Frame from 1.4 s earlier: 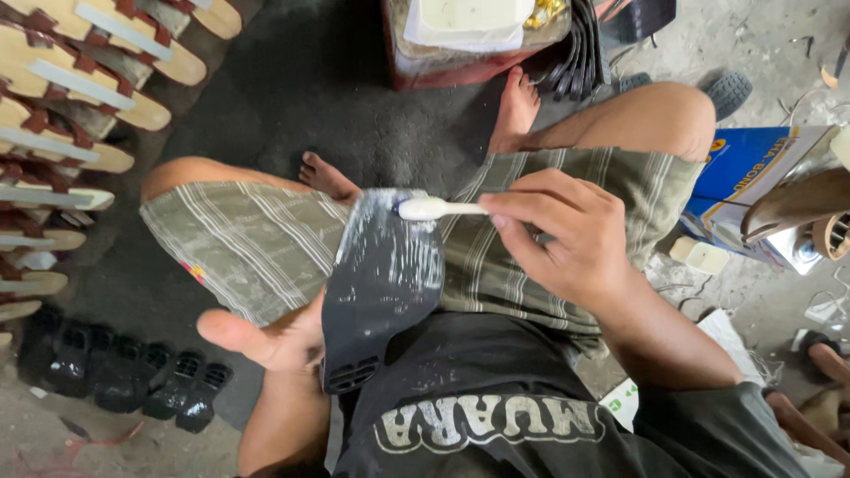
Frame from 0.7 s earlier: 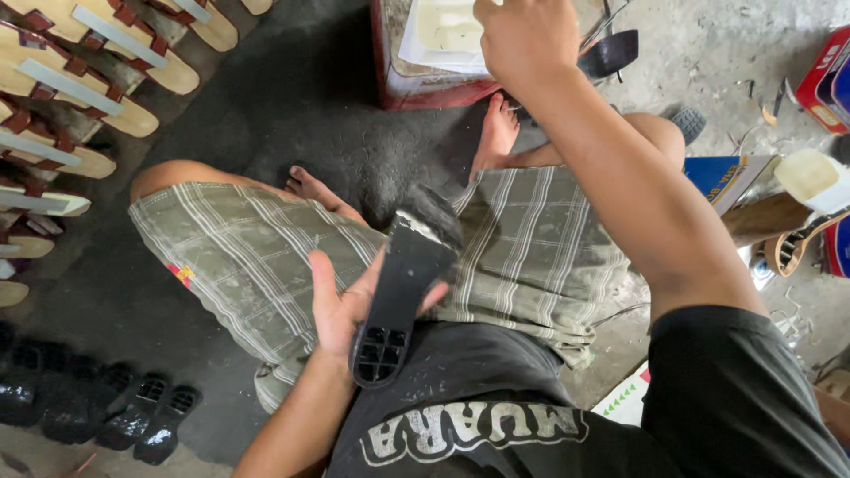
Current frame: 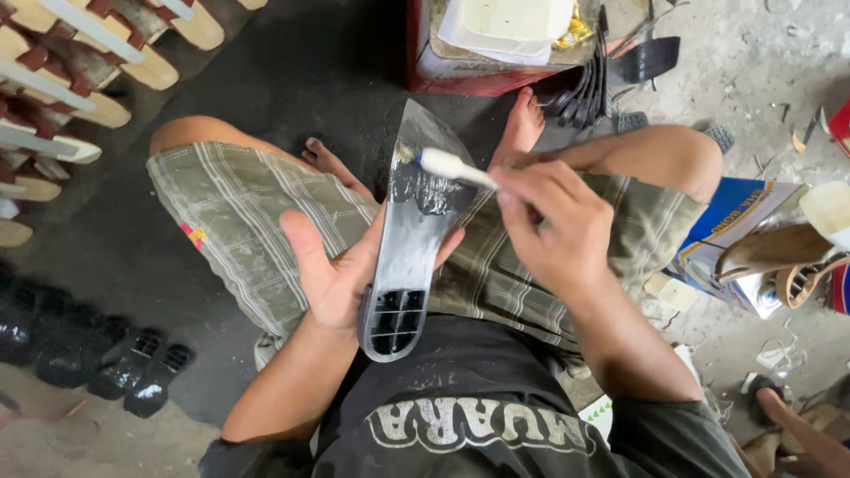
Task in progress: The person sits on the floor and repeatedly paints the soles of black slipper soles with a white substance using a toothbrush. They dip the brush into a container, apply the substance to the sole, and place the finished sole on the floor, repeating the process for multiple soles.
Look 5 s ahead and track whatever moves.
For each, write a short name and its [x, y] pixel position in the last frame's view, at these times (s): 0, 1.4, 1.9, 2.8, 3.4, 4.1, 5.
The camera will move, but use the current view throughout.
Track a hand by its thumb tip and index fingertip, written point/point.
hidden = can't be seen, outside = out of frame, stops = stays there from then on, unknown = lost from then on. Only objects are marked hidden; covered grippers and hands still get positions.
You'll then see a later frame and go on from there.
white and blue toothbrush: [471, 174] [472, 204] [491, 303] [496, 247] [498, 214] [485, 212] [445, 238]
black slipper sole: [414, 232] [403, 236] [385, 214] [384, 146] [386, 144] [262, 233] [348, 304]
left hand: [274, 226]/[422, 184] [244, 237]/[397, 169] [236, 224]/[379, 148] [385, 225]/[394, 171] [387, 237]/[400, 173] [386, 279]/[364, 191] [420, 264]/[382, 234]
right hand: [498, 203]/[493, 191] [505, 219]/[498, 207] [488, 313]/[486, 276] outside [515, 214]/[513, 198] [505, 206]/[512, 198] [465, 225]/[473, 218]

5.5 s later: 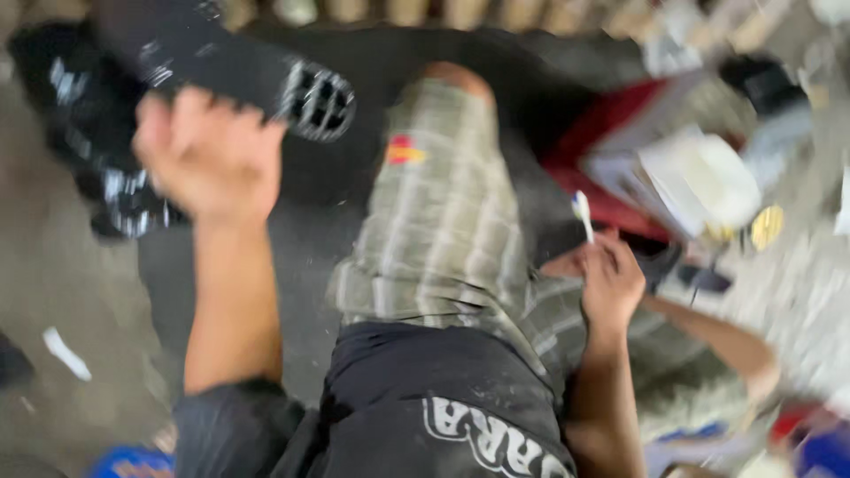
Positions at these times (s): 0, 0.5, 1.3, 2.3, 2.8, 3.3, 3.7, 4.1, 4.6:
white and blue toothbrush: [587, 223] [564, 217] [731, 195] outside [768, 341] [719, 273] [763, 284] [811, 295] [793, 304]
black slipper sole: [226, 69] [201, 178] hidden hidden [138, 168] stops
black slipper sole: hidden hidden hidden outside [720, 252] [678, 335] [664, 343] [702, 350] [613, 365]
left hand: [151, 122]/[184, 108] [146, 182]/[168, 169] [389, 162]/[371, 129] [555, 197]/[572, 149] [648, 276]/[637, 258] [645, 402]/[649, 380] [613, 367]/[607, 321] [650, 437]/[664, 397] [668, 355]/[680, 324]
right hand: [593, 247]/[595, 240] [570, 234]/[572, 226] [701, 184]/[716, 185] [836, 97]/outside [833, 330]/[794, 313] [757, 250]/[715, 268] [827, 260]/[788, 279] [813, 257]/[784, 274] [775, 273]/[758, 288]

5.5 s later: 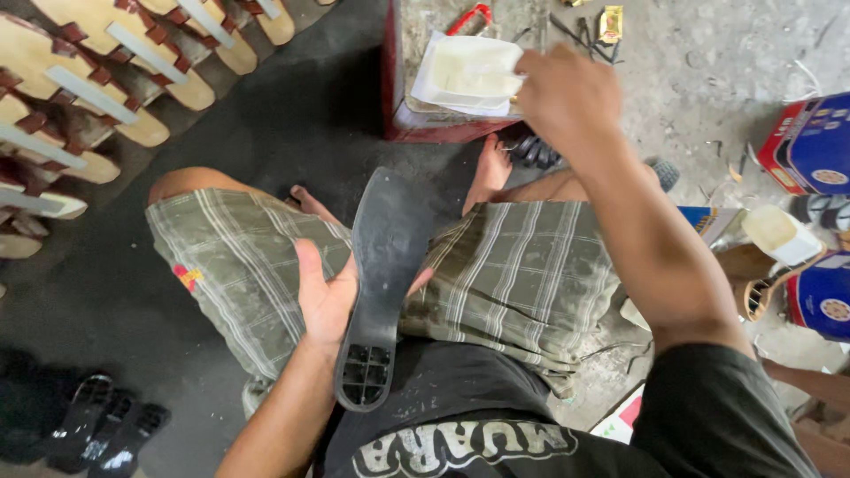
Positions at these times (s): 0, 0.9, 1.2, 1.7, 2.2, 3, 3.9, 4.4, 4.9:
white and blue toothbrush: [511, 84] [451, 224] [443, 249] [438, 272] [470, 207] [494, 72] [441, 279] [448, 259] [451, 283]
black slipper sole: [381, 285] [407, 315] [393, 309] [375, 306] [385, 309] [407, 297] [412, 251] [418, 249] [415, 237]
left hand: [294, 245]/[392, 220] [300, 288]/[420, 252] [271, 288]/[390, 231] [250, 286]/[369, 235] [257, 282]/[394, 246] [319, 273]/[407, 257] [274, 264]/[409, 213] [284, 293]/[408, 218] [271, 292]/[407, 209]
right hand: [529, 86]/[525, 75] [481, 242]/[472, 227] [478, 260]/[466, 252] [474, 268]/[461, 260] [507, 218]/[498, 206] [516, 77]/[510, 72] [471, 262]/[467, 257] [474, 256]/[471, 250] [469, 275]/[465, 270]

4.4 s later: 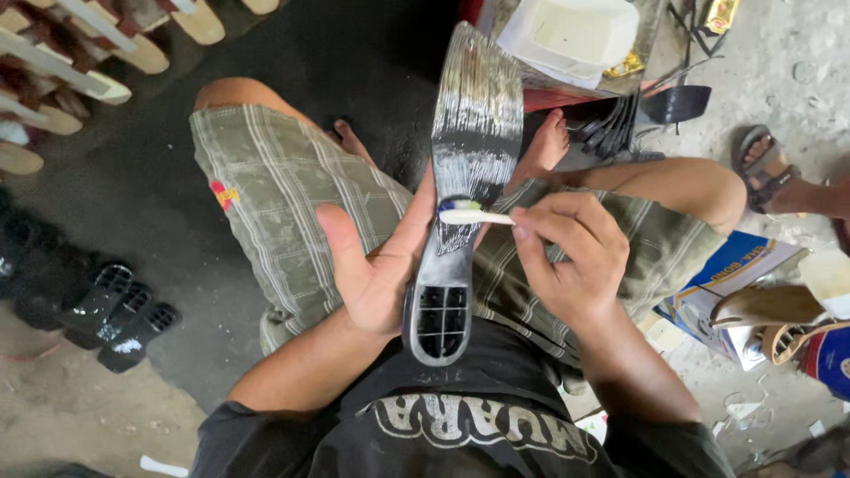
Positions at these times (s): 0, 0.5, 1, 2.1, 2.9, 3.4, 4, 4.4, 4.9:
white and blue toothbrush: [491, 218] [489, 244] [517, 179] [574, 13] [519, 192] [510, 220] [497, 232] [482, 185] [488, 154]
black slipper sole: [462, 199] [465, 184] [442, 184] [419, 142] [400, 95] [256, 154] [369, 289] [371, 290] [214, 204]
left hand: [311, 219]/[457, 163] [298, 214]/[460, 152] [271, 209]/[434, 162] [406, 202]/[428, 176] [416, 239]/[423, 180] [411, 259]/[393, 171] [451, 231]/[399, 216] [449, 225]/[407, 217] [396, 241]/[379, 170]
right hand: [520, 220]/[520, 212] [510, 240]/[508, 232] [533, 202]/[536, 193] [599, 31]/[594, 21] [540, 204]/[537, 190] [534, 217]/[537, 211] [519, 232]/[523, 227] [500, 204]/[502, 195] [503, 167]/[502, 153]

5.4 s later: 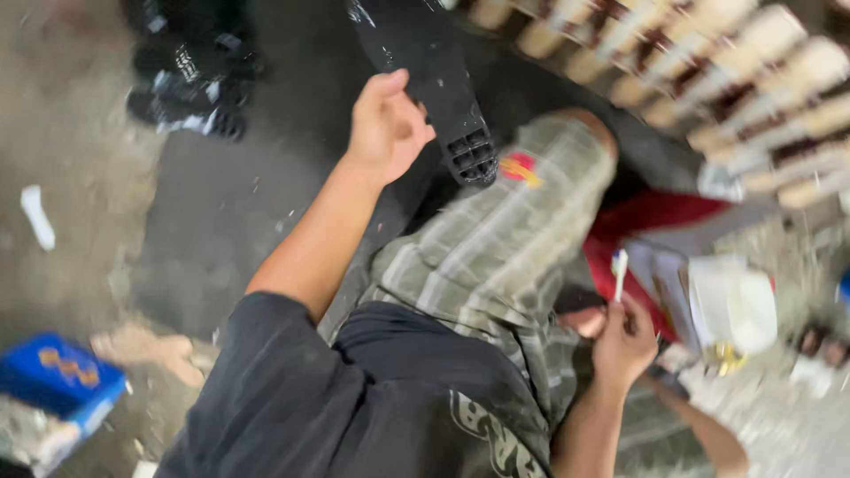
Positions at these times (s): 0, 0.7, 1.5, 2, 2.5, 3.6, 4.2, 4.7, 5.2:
white and blue toothbrush: [620, 281] [610, 265] [800, 406] [697, 376] [735, 385] [812, 334] [795, 288] [677, 315] [706, 306]
black slipper sole: [425, 73] [188, 98] hidden hidden hidden [589, 188] stops
black slipper sole: [707, 367] [707, 367] [707, 367] [707, 367] [730, 354] [671, 294] [567, 255] [627, 310] [611, 310]
left hand: [397, 79]/[430, 69] [188, 120]/[207, 123] [666, 148]/[651, 145] [565, 130]/[571, 110] [559, 118]/[562, 97] [701, 320]/[737, 309] [597, 243]/[624, 226] [699, 246]/[675, 271] [661, 220]/[661, 278]
right hand: [617, 305]/[618, 298] [607, 291]/[610, 282] [778, 398]/[764, 402] [699, 362]/[700, 368] [745, 373]/[739, 386] [824, 370]/[825, 363] [794, 315]/[790, 305] [673, 331]/[685, 323] [698, 333]/[714, 326]

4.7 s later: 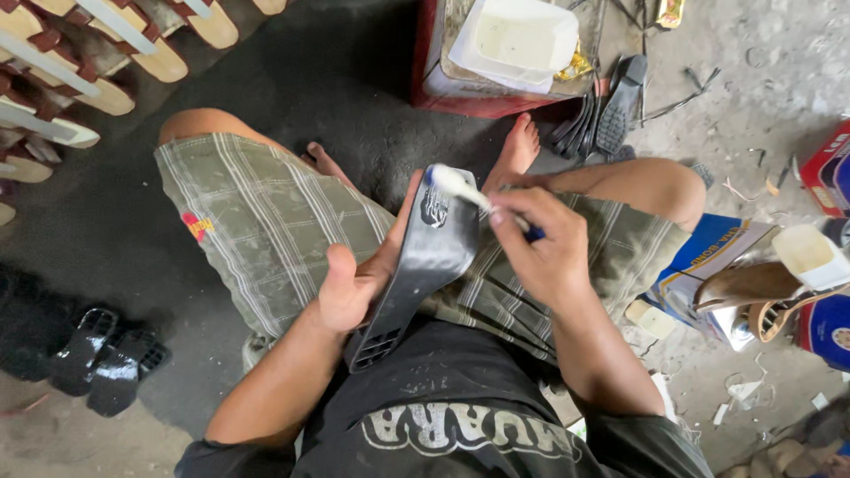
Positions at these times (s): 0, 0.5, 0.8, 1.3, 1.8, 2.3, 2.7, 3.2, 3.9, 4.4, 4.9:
white and blue toothbrush: [483, 202] [487, 176] [453, 275] [487, 260] [508, 203] [567, 102] [552, 26] [487, 182] [461, 246] [485, 181] [480, 231]
black slipper sole: [416, 272] [419, 274] [404, 265] [398, 270] [407, 281] [414, 252] [406, 232] [422, 226] [434, 217] [429, 230] [410, 217]
left hand: [321, 240]/[432, 183] [299, 236]/[432, 198] [269, 236]/[409, 189] [244, 256]/[399, 199] [248, 253]/[408, 207] [327, 205]/[418, 192] [290, 195]/[412, 167] [286, 211]/[421, 162] [288, 223]/[421, 153] [271, 219]/[423, 152] [242, 212]/[399, 145]
right hand: [497, 217]/[494, 202] [509, 200]/[509, 185] [486, 264]/[482, 255] [515, 253]/[511, 240] [538, 214]/[535, 201] [592, 124]/[594, 118] [583, 42]/[586, 33] [505, 206]/[503, 193] [487, 243]/[485, 239] [508, 208]/[508, 200] [516, 233]/[515, 224]

